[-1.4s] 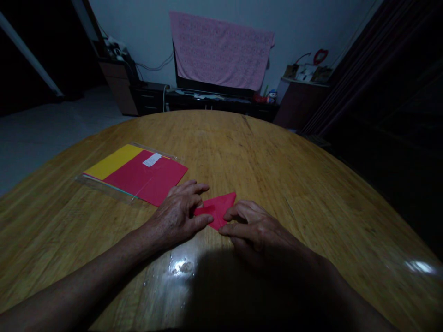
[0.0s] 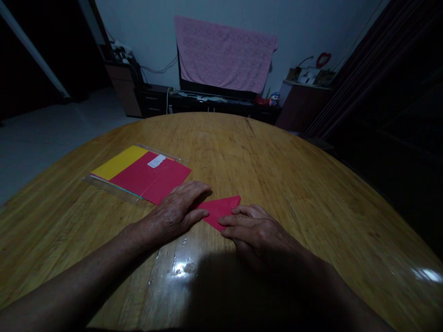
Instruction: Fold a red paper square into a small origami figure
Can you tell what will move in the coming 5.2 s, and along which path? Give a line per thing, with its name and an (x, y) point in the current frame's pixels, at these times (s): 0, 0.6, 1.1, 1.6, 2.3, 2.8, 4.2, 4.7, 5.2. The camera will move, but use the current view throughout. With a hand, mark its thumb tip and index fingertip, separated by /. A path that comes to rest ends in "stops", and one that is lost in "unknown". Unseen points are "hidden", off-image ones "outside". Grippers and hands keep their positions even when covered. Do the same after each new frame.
left hand: (208, 211)/(211, 191) (189, 194)/(199, 173) (218, 222)/(212, 184) (214, 218)/(212, 183) (211, 208)/(213, 191) (213, 210)/(212, 197) (208, 210)/(210, 199) (207, 210)/(211, 201) (207, 210)/(211, 203)
right hand: (236, 239)/(221, 238) (238, 238)/(222, 238) (237, 238)/(219, 236) (236, 238)/(216, 233) (237, 237)/(217, 235) (240, 221)/(226, 213) (235, 219)/(228, 203) (236, 219)/(227, 204) (228, 216)/(221, 205)

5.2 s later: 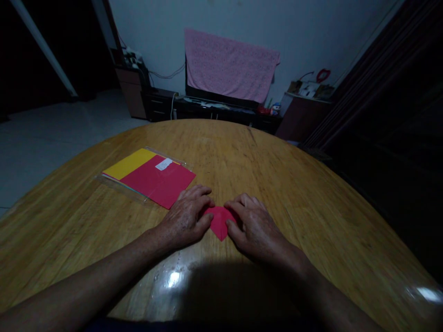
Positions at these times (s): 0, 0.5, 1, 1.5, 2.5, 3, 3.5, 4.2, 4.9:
folded red origami paper: (221, 220) (220, 221) (227, 208) (223, 211) (222, 213) (224, 209) (228, 206) (231, 207) (228, 199)
left hand: (210, 213)/(213, 207) (211, 211)/(216, 197) (218, 213)/(221, 212) (217, 213)/(220, 210) (220, 211)/(226, 206) (222, 204)/(231, 203) (226, 204)/(230, 202) (227, 211)/(230, 197) (224, 204)/(224, 197)
right hand: (229, 220)/(223, 209) (229, 223)/(225, 213) (237, 209)/(229, 204) (233, 223)/(226, 232) (237, 220)/(226, 212) (237, 208)/(239, 214) (237, 209)/(236, 211) (237, 212)/(229, 204) (241, 206)/(233, 203)

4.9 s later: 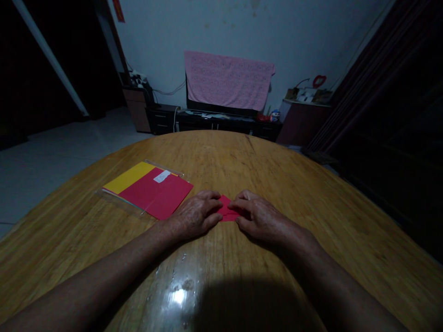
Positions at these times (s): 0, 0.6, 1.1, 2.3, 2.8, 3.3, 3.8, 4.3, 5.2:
left hand: (221, 215)/(222, 207) (222, 218)/(223, 215) (223, 219)/(222, 218) (221, 218)/(220, 219) (221, 219)/(219, 220) (222, 215)/(221, 214) stops
right hand: (240, 216)/(231, 214) (236, 218)/(234, 225) (235, 217)/(232, 223) (241, 220)/(238, 223) (239, 215)/(237, 222) (234, 214)/(228, 210) (232, 212)/(230, 216) stops

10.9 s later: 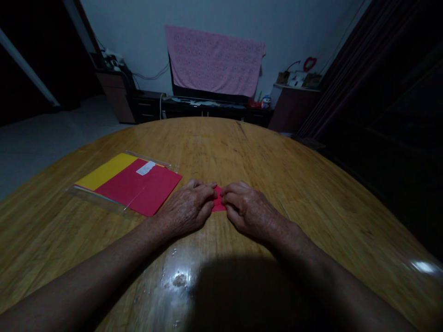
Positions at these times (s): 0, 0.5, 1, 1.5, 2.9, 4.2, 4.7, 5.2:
left hand: (211, 201)/(215, 201) (212, 203)/(220, 197) (213, 203)/(220, 196) (213, 202)/(220, 198) (213, 202)/(219, 198) (200, 193)/(217, 193) (200, 202)/(212, 200) (199, 198)/(212, 199)
right hand: (229, 205)/(224, 210) (231, 202)/(225, 206) (231, 195)/(218, 192) (228, 195)/(218, 196) (245, 201)/(231, 205) (234, 208)/(220, 207) (232, 210)/(224, 210) (232, 210)/(223, 209)

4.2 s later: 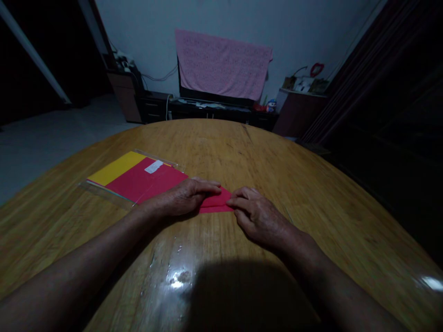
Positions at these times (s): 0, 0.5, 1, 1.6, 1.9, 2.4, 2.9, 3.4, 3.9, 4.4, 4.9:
left hand: (205, 193)/(221, 194) (205, 202)/(217, 200) (204, 198)/(217, 199) (203, 200)/(217, 199) (206, 203)/(218, 201) (211, 205)/(219, 201) (221, 211)/(219, 204) (222, 203)/(218, 207) (214, 203)/(215, 207) (216, 202)/(211, 210) (212, 200)/(212, 210)
right hand: (238, 209)/(224, 207) (236, 212)/(228, 211) (236, 211)/(228, 209) (237, 210)/(227, 208) (237, 207)/(227, 207) (235, 206)/(231, 208) (235, 203)/(234, 208) (232, 208)/(229, 207) (233, 204)/(230, 209) (233, 202)/(232, 209) (224, 205)/(223, 209)

